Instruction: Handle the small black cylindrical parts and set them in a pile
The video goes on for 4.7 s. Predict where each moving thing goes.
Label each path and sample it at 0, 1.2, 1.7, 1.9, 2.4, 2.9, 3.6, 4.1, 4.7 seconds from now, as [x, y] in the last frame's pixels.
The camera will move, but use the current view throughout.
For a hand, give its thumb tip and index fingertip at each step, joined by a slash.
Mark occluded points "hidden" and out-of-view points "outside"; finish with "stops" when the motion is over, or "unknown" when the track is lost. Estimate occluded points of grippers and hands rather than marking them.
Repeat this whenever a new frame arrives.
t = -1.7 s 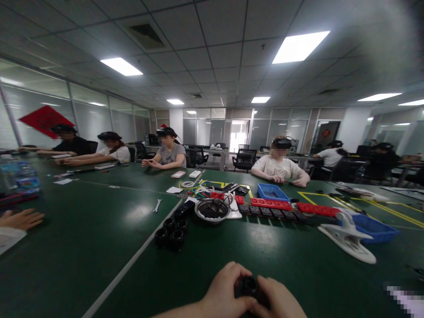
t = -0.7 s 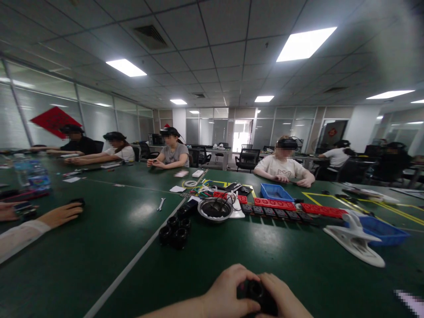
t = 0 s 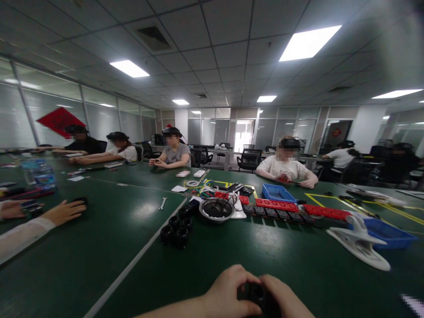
left hand: outside/[260, 287] [258, 316]/[255, 286] outside/[257, 292] outside/[255, 291] outside/[256, 291] outside/[258, 292] outside/[261, 293] [258, 317]/[259, 289] outside/[257, 278]
right hand: outside/[254, 293] [253, 311]/[258, 301] outside/[260, 306] outside/[258, 302] outside/[260, 303] outside/[259, 306] outside/[262, 305] outside/[254, 296] outside/[254, 292]

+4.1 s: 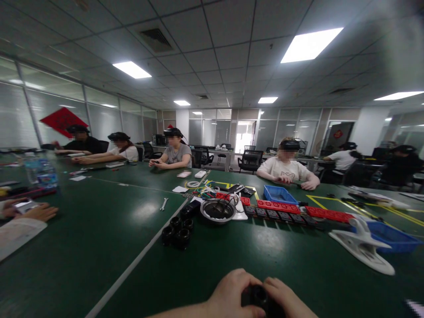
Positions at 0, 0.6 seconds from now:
left hand: outside/[262, 292] outside/[259, 280]

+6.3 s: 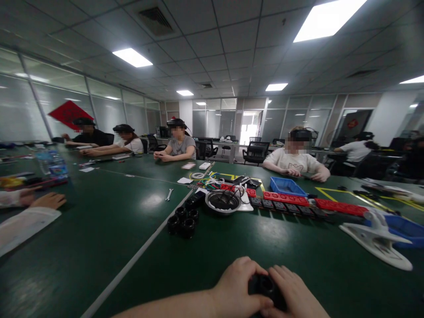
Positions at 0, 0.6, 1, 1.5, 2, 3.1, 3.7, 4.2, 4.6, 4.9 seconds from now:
small black cylindrical part: [263, 285] [264, 287] [264, 287] [264, 288] [266, 288] [267, 291] [268, 294] [264, 286] [268, 297] [265, 290]
left hand: [270, 310]/[266, 278] [271, 315]/[267, 284] [269, 312]/[271, 284] [270, 304]/[270, 283] [271, 300]/[272, 282] [271, 304]/[276, 283] [274, 316]/[273, 290] [267, 305]/[268, 280] outside/[272, 292] [273, 315]/[267, 283]
right hand: [266, 308]/[262, 285] [266, 307]/[268, 297] [272, 314]/[270, 299] [270, 315]/[270, 276] [399, 277]/outside outside/[271, 298] outside/[274, 306] [266, 310]/[262, 286] outside/[273, 302] outside/[262, 287]

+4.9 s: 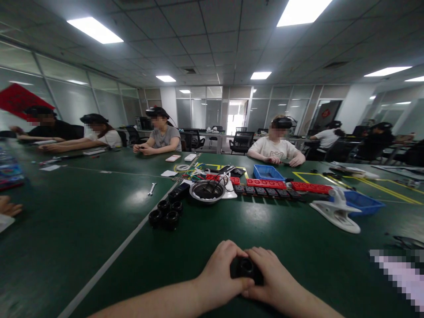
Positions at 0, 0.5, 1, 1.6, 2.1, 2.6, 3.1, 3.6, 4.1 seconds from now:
left hand: [251, 288]/[246, 261] [251, 289]/[256, 264] [250, 284]/[251, 259] [248, 280]/[246, 258] [249, 283]/[246, 260] stops
right hand: [244, 295]/[242, 265] [257, 291]/[250, 275] [253, 288]/[244, 269] [250, 286]/[242, 265] [241, 282]/[247, 269] [245, 280]/[249, 271] [248, 287]/[246, 272] [249, 287]/[244, 268] [245, 288]/[247, 269]

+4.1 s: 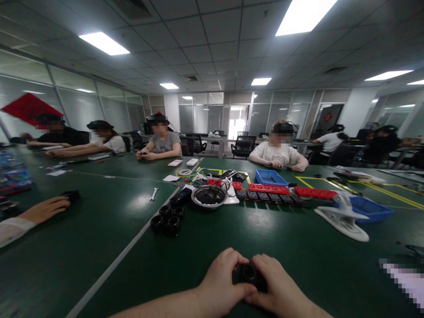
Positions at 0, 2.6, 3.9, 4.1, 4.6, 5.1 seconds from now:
right hand: [248, 299]/[249, 279] [250, 295]/[250, 282] [246, 293]/[250, 280] [252, 306]/[247, 274] [247, 289]/[253, 283] [255, 297]/[255, 284]

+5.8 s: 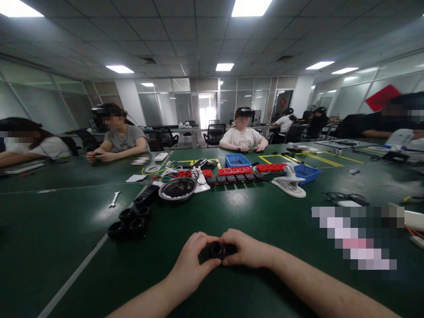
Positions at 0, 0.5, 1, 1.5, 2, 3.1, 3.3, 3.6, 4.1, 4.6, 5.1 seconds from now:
small black cylindrical part: [216, 250] [213, 251] [216, 254] [209, 256] [102, 263] [97, 263] [101, 265] [94, 263] [109, 246] hidden hidden
black ring-shaped part: hidden hidden [231, 234] [227, 229] [230, 231] [136, 232] [132, 238] [136, 232] [136, 232] [136, 232] hidden
small black cylindrical part: [144, 213] [144, 213] [144, 213] [144, 213] [144, 213] [144, 213] [144, 213] [144, 213] [144, 213] [143, 210] [181, 220]
left hand: [217, 259]/[221, 245] [215, 259]/[219, 245] [220, 266]/[215, 243] [216, 269]/[212, 251] [113, 270]/[109, 261] [114, 271]/[108, 264] [115, 271]/[108, 264] [106, 264]/[102, 261] [110, 236]/[112, 224] [150, 205]/[148, 202] [189, 230]/[188, 222]
right hand: [224, 268]/[221, 255] [215, 274]/[218, 252] [218, 244]/[218, 228] [225, 234]/[218, 220] [224, 242]/[220, 224] [114, 250]/[110, 239] [109, 257]/[103, 240] [143, 254]/[142, 245] [182, 248]/[180, 249] [188, 241]/[183, 232] [200, 224]/[198, 224]

